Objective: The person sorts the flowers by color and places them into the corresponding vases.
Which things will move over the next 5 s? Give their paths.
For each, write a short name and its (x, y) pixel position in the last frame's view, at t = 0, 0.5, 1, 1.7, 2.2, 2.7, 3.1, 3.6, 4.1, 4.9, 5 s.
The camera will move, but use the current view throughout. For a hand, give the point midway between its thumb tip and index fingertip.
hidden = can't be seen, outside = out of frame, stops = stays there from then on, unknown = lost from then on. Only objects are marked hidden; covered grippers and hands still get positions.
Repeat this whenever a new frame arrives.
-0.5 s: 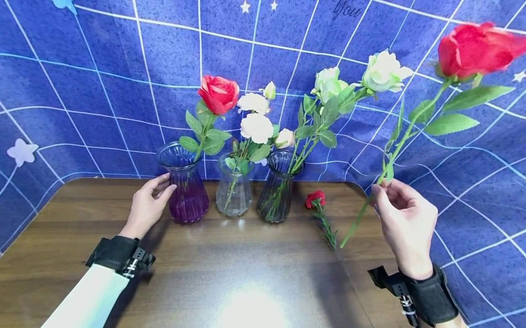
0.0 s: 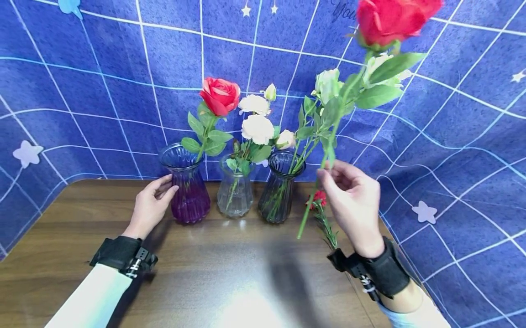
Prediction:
long-stemmed red rose: (343, 105) (263, 91) (225, 68) (212, 53) (210, 74) (213, 92) (214, 102) (223, 123) (226, 134) (216, 131) (215, 132)
right hand: (315, 169) (248, 150) (210, 126) (194, 105) (196, 114) (196, 130) (196, 137) (199, 153) (201, 154) (196, 159) (193, 160)

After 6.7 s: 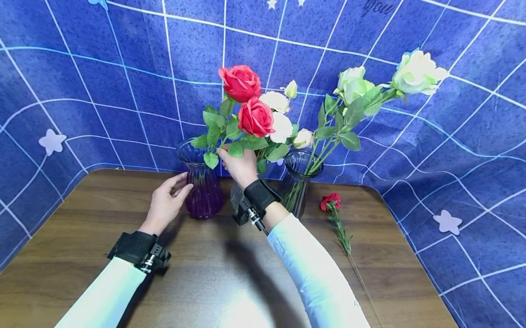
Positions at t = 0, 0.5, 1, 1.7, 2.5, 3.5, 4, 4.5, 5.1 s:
long-stemmed red rose: (232, 135) (229, 139) (216, 143) stops
red carnation: (344, 234) (344, 234) (344, 234) (344, 234) (344, 234) (344, 234) (345, 232) (363, 217) (426, 191)
right hand: (212, 149) (218, 153) (235, 171) (284, 193) (349, 228) (347, 261) (345, 260) (357, 248) (382, 223)

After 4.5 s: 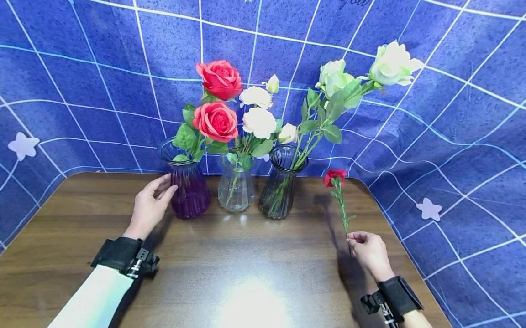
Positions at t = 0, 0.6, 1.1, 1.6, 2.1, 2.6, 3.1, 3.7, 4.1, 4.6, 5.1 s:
red carnation: (343, 210) (393, 181) hidden hidden (287, 53) (228, 16) (193, 27) (180, 45) (174, 72) (186, 98) (203, 124)
right hand: (343, 240) (365, 214) (376, 201) (324, 176) (263, 138) (208, 74) (180, 80) (173, 98) (171, 115) (177, 136) (183, 147)

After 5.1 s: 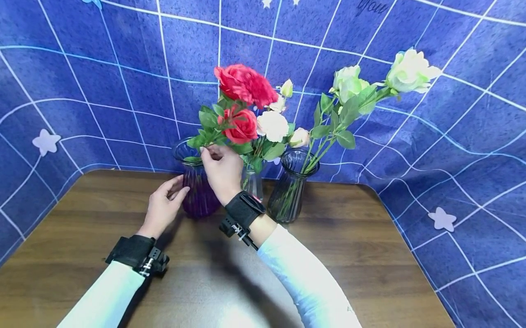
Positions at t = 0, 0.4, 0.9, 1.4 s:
red carnation: (220, 126) (221, 137) (219, 143) (220, 141)
right hand: (198, 148) (200, 156) (203, 161) (206, 158)

